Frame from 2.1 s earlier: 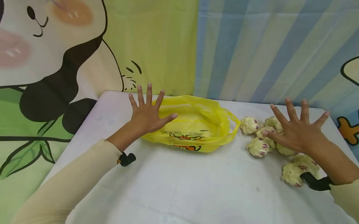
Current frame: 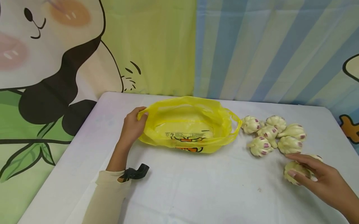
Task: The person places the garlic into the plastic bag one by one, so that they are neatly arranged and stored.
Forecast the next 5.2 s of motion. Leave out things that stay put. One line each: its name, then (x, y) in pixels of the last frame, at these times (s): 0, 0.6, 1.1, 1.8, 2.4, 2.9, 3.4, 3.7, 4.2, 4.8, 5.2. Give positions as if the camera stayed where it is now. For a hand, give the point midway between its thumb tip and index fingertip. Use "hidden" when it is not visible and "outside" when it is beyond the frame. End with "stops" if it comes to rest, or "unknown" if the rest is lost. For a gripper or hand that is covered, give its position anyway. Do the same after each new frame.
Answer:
yellow plastic bag: (188, 125) (188, 125) (189, 125) (190, 126) (193, 131) (192, 132) (195, 135) (195, 137) (197, 141) (193, 143) (194, 144)
white garlic bulb with purple marks: (296, 173) (294, 184) (295, 184) (285, 171) (266, 151) (255, 134) (232, 118) (218, 114) (208, 115) (195, 125) (194, 132)
left hand: (145, 110) (143, 109) (143, 110) (144, 111) (148, 118) (149, 115) (153, 119) (152, 119) (154, 119) stops
right hand: (285, 165) (282, 177) (283, 185) (276, 169) (259, 151) (248, 135) (223, 119) (209, 116) (199, 118) (186, 130) (186, 135)

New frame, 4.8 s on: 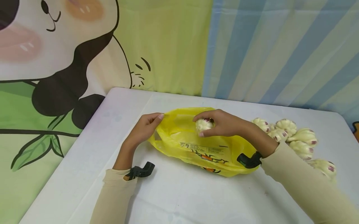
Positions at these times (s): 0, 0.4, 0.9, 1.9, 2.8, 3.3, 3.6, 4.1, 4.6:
white garlic bulb with purple marks: (204, 125) (203, 132) (203, 135) (207, 136) (204, 137) stops
left hand: (164, 117) (164, 117) (164, 118) (162, 120) stops
right hand: (195, 129) (194, 134) (193, 138) (197, 137) (215, 139) (241, 134) (257, 135) (269, 141) (268, 142)

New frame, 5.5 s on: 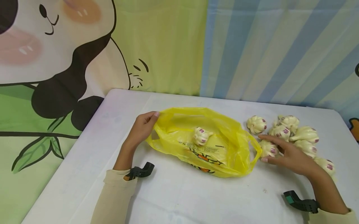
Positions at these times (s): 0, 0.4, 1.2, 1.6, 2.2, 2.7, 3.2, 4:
white garlic bulb with purple marks: (269, 149) (270, 150) (270, 150) (273, 149) (277, 140) (273, 133) (263, 127) (238, 121)
right hand: (260, 147) (260, 150) (260, 150) (264, 148) (268, 138) (266, 132) (256, 128) (231, 122)

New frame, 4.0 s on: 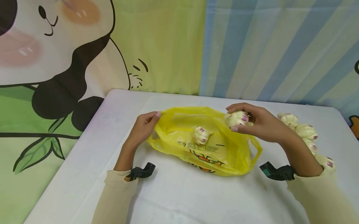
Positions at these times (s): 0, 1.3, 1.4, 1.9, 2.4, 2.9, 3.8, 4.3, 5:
white garlic bulb with purple marks: (237, 119) (213, 128) (213, 128) (209, 130) stops
left hand: (159, 117) (166, 121) (166, 121) (163, 122) (165, 121) (162, 120) (162, 120) (162, 117) (160, 116)
right hand: (230, 121) (208, 130) (206, 130) (202, 130) (202, 129) (205, 127) (225, 119) (235, 115) (254, 112)

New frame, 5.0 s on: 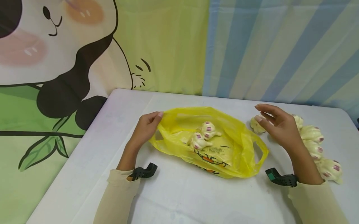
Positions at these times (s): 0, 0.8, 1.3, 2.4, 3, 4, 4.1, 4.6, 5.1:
white garlic bulb with purple marks: (257, 124) (258, 123) (258, 123) (258, 121) (257, 113) (245, 110) (243, 110) (228, 111) (215, 119)
right hand: (257, 113) (257, 113) (255, 114) (253, 116) (255, 107) (242, 105) (240, 105) (225, 107) (210, 117)

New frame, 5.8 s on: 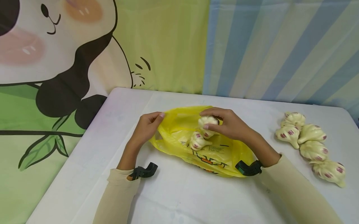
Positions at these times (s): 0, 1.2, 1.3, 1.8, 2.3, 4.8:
white garlic bulb with purple marks: (208, 123) (189, 122) stops
right hand: (202, 122) (204, 116) (205, 116) (211, 124) (223, 132) unknown

